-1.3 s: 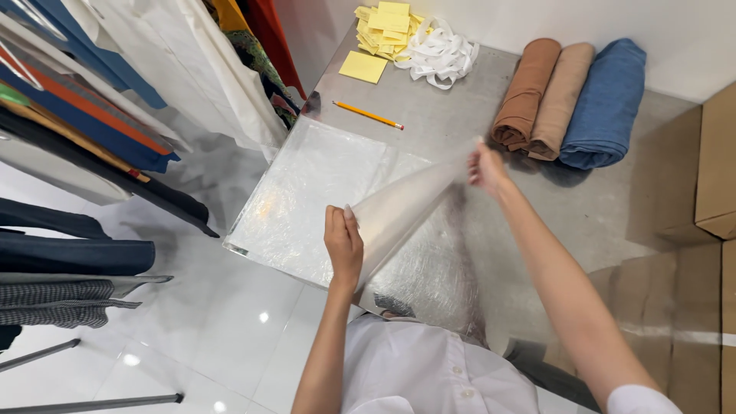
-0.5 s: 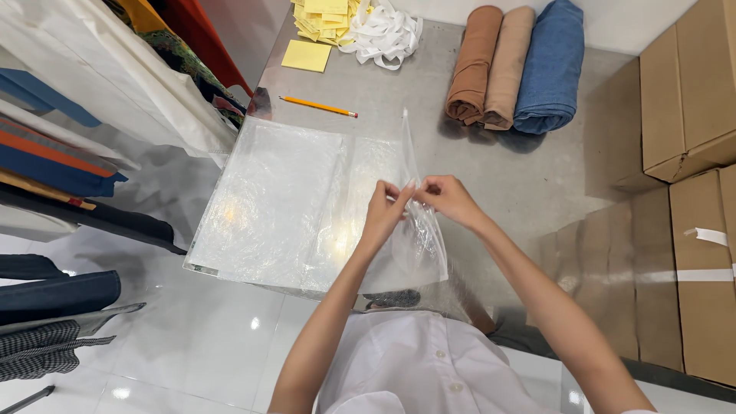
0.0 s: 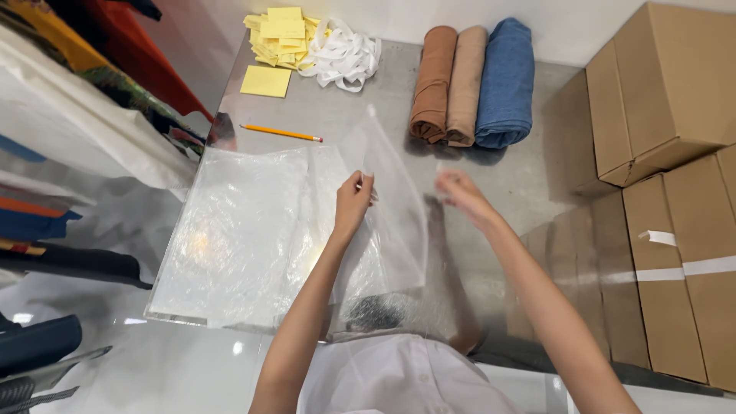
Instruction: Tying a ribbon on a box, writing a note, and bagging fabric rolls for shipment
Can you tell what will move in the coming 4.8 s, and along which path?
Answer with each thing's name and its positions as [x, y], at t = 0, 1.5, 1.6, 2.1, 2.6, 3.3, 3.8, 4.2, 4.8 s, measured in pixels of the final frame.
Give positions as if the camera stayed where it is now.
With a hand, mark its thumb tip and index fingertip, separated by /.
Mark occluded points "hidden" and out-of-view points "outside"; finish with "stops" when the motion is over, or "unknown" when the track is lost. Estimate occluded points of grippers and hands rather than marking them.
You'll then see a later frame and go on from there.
clear plastic bag: [359, 219] [333, 222] [333, 224] [345, 230] [342, 231] [346, 228] [340, 231] [341, 240] [369, 244]
rust-brown fabric roll: [434, 83] [428, 97] [430, 110] [433, 179] [431, 175] [461, 197] [456, 234] [465, 232] [409, 216]
left hand: [372, 175]/[372, 191] [377, 185]/[380, 197] [376, 189]/[379, 200] [396, 200]/[392, 213] [398, 203]/[392, 215] [423, 214]/[413, 221] [394, 193]/[396, 212] [424, 212]/[417, 224] [466, 231]/[457, 240]
right hand: [438, 175]/[442, 175] [427, 137]/[439, 151] [431, 149]/[443, 165] [473, 238]/[475, 253] [411, 194]/[444, 174] [465, 211]/[451, 206] [449, 259]/[455, 225] [457, 254]/[455, 216] [434, 206]/[425, 211]

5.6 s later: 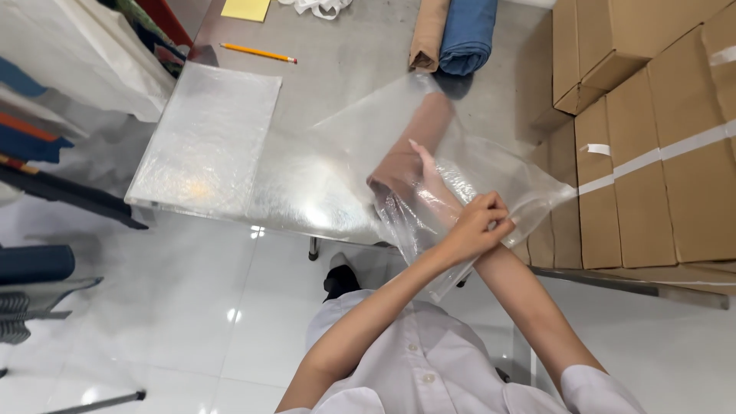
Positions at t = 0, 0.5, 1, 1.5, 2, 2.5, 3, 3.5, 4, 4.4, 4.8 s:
clear plastic bag: [437, 178] [424, 184] [401, 171] [392, 162] [384, 171] [383, 177] [377, 177] [383, 186] [393, 182] [389, 185] [385, 178]
rust-brown fabric roll: [412, 147] [396, 134] [385, 121] [371, 90] [374, 100] stops
left hand: [512, 224]/[495, 233] [394, 191]/[389, 194] [309, 170]/[325, 185] [320, 176]/[322, 187] [317, 185]/[318, 198] [304, 217]/[314, 233] [459, 276]/[448, 255] [469, 261]/[464, 278] [310, 261]/[309, 278] [309, 219]/[295, 228] [315, 175]/[313, 177]
right hand: [403, 128]/[400, 141] [374, 119]/[377, 130] [360, 108]/[383, 129] [354, 60]/[368, 88] [389, 167]/[389, 158] [505, 248]/[503, 249] [470, 257]/[475, 257] [468, 262]/[473, 272] [509, 242]/[516, 256] [463, 191]/[453, 204] [452, 168]/[451, 171]

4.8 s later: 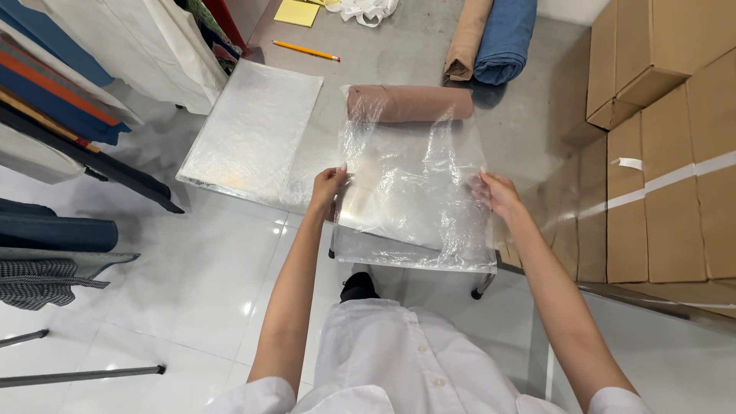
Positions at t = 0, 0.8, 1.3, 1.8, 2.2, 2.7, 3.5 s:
clear plastic bag: [414, 175] [417, 135] [435, 52] [407, 150] [406, 162] [405, 147] [405, 139]
rust-brown fabric roll: [409, 103] [414, 137] [429, 60] [409, 127] [411, 136] stops
left hand: [348, 166]/[345, 169] [341, 76]/[339, 86] [342, 34]/[344, 44] [333, 163]/[329, 172] [350, 168]/[337, 171] [388, 154]/[405, 127] [386, 160]/[405, 151]
right hand: [481, 170]/[479, 173] [520, 95]/[523, 100] [538, 69]/[536, 76] [498, 178]/[486, 195] [462, 177]/[466, 183] [438, 158]/[437, 129] [414, 162]/[403, 143]

